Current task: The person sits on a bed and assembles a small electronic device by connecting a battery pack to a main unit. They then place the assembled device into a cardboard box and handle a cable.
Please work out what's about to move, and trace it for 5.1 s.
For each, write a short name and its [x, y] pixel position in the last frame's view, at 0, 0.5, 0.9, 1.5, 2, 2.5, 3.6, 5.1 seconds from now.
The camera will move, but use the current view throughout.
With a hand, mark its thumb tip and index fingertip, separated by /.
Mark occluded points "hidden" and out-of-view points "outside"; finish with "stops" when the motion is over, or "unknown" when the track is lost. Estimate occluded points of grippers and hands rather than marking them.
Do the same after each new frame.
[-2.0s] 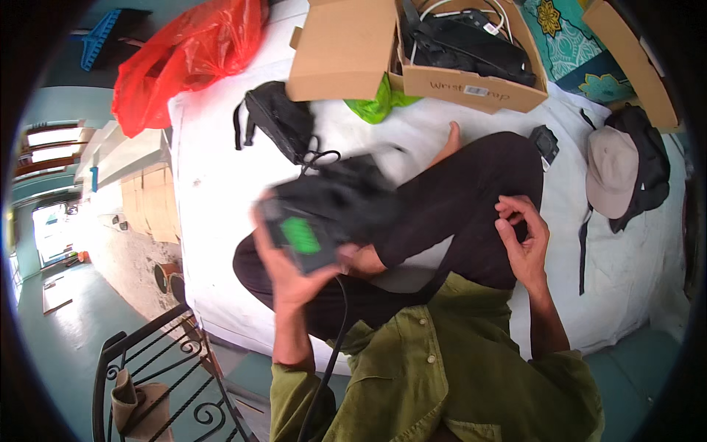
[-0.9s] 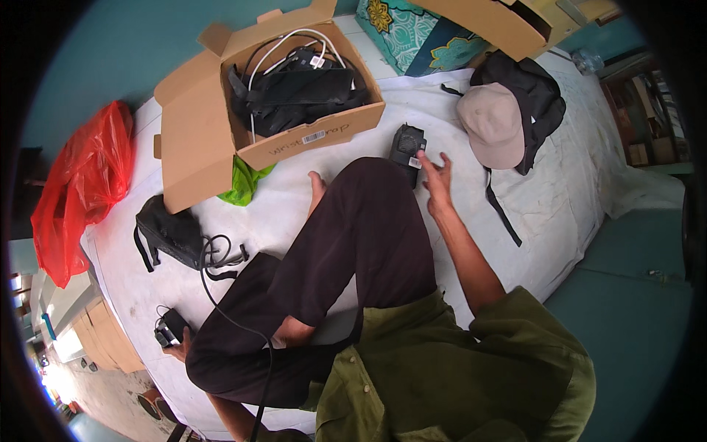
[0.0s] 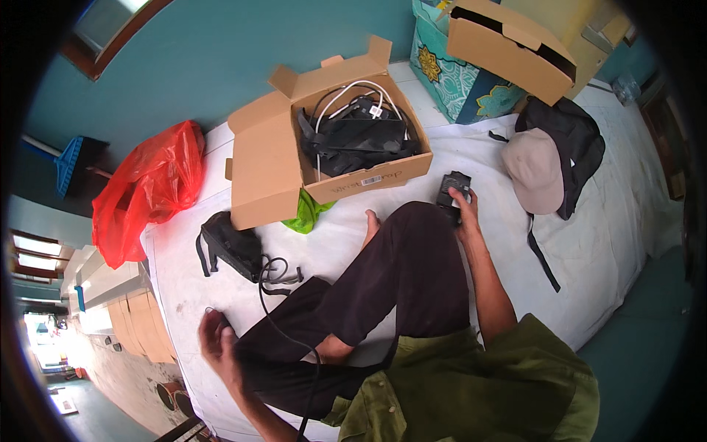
black camera unit with battery pack and green sticker: [453, 193] [494, 204] [313, 253] [270, 272] [262, 277] [256, 253] [240, 275] [244, 278]
left hand: [224, 330]/[206, 314] [337, 301]/[332, 249] [323, 293]/[311, 252] [282, 284]/[297, 272] [275, 275]/[292, 260] [225, 304]/[253, 252] [212, 288]/[224, 265] [223, 288]/[230, 267]
right hand: [453, 187]/[461, 188] [514, 216]/[503, 187] [317, 271]/[348, 221] [285, 272]/[268, 242] [295, 282]/[273, 245] [265, 257]/[261, 219] [274, 277]/[271, 258] [280, 277]/[284, 274]

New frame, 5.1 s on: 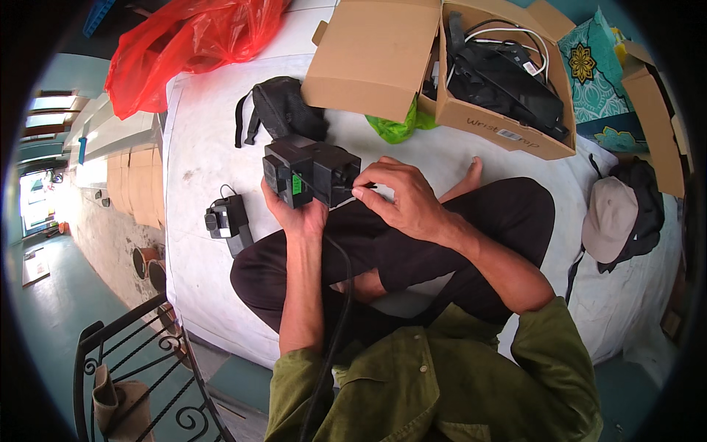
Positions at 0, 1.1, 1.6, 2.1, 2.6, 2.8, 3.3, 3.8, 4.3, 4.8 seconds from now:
black camera unit with battery pack and green sticker: [309, 172] [323, 173] stops
left hand: [264, 173]/[285, 148] [282, 169]/[300, 152] stops
right hand: [362, 190]/[367, 189] [372, 182]/[377, 181] [372, 178]/[378, 177] [371, 178]/[377, 176] [370, 182]/[376, 180] [372, 179]/[378, 176] [368, 179]/[374, 179] [373, 176]/[379, 175] [370, 174]/[376, 172] [370, 180]/[376, 178]

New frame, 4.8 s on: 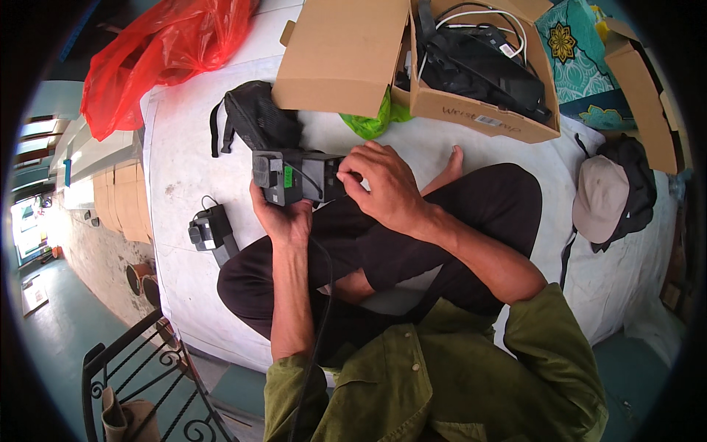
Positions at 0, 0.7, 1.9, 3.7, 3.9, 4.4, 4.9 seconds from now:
black camera unit with battery pack and green sticker: [297, 177] [300, 178] [303, 178] [309, 179] [303, 175] [256, 198] [249, 193]
left hand: [253, 177]/[270, 157] [260, 173]/[277, 157] [264, 174]/[284, 156] [273, 170]/[287, 154] [262, 168]/[273, 153] [212, 200]/[228, 178] [212, 199]/[222, 173]
right hand: [344, 181]/[350, 178] [348, 178]/[355, 176] [348, 173]/[353, 168] [352, 166]/[333, 151] [349, 155]/[331, 145] [352, 142]/[331, 141] [337, 154]/[326, 146]

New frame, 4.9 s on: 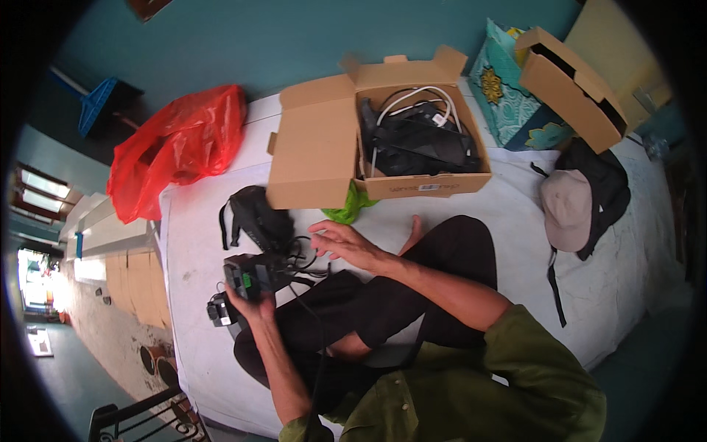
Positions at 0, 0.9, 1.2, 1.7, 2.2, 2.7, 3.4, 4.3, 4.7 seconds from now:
black strap with buckle: [315, 272] [315, 272] [315, 272] [315, 272] [315, 272] [315, 272] [315, 272] [318, 250] [317, 239]
right hand: [315, 239]/[310, 235] [306, 249]/[305, 239] [307, 250]/[305, 239] [309, 250]/[309, 237] [338, 284]/[334, 265] [350, 290]/[351, 281] [346, 273]/[340, 270] [336, 241]/[339, 237] [332, 225]/[333, 223]

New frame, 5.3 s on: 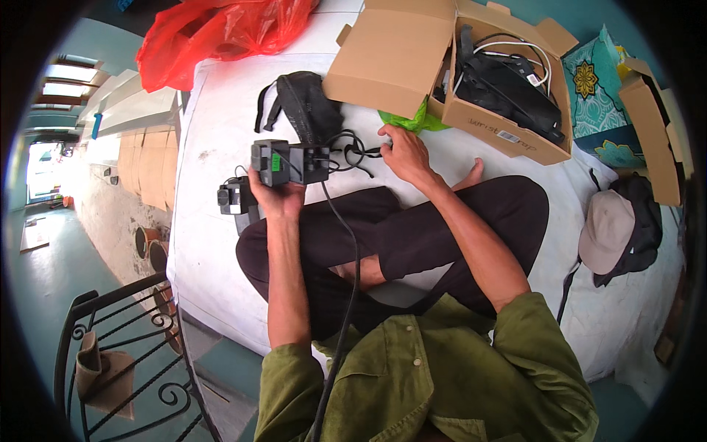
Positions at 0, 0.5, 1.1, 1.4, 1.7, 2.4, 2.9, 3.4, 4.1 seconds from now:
black camera unit with battery pack and green sticker: [289, 164] [300, 164] [309, 160] [301, 160] [301, 160] [306, 152] [305, 164] [310, 164] [319, 166]
left hand: [248, 167]/[270, 146] [263, 157]/[280, 144] [270, 153]/[289, 140] [263, 156]/[282, 140] [259, 157]/[281, 138] [263, 158]/[296, 133] [259, 164]/[280, 145] [267, 155]/[288, 140] [294, 152]/[312, 145]
right hand: [383, 144]/[383, 133] [342, 162]/[352, 138] [333, 180]/[345, 147] [335, 178]/[348, 168] [337, 170]/[344, 175] [347, 161]/[336, 163] [351, 185]/[348, 176] [359, 178]/[363, 171] [325, 198]/[337, 139]

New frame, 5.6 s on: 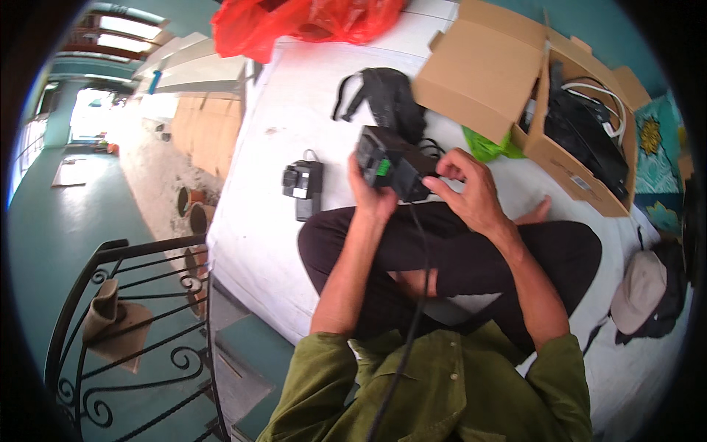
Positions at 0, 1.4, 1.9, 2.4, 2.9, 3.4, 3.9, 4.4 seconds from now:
right hand: [429, 181]/[446, 174] [427, 185]/[433, 186] [427, 184]/[435, 186] [423, 186]/[431, 185] [423, 184]/[432, 191] [423, 185]/[434, 189] [424, 185]/[435, 195] [427, 186]/[438, 195]

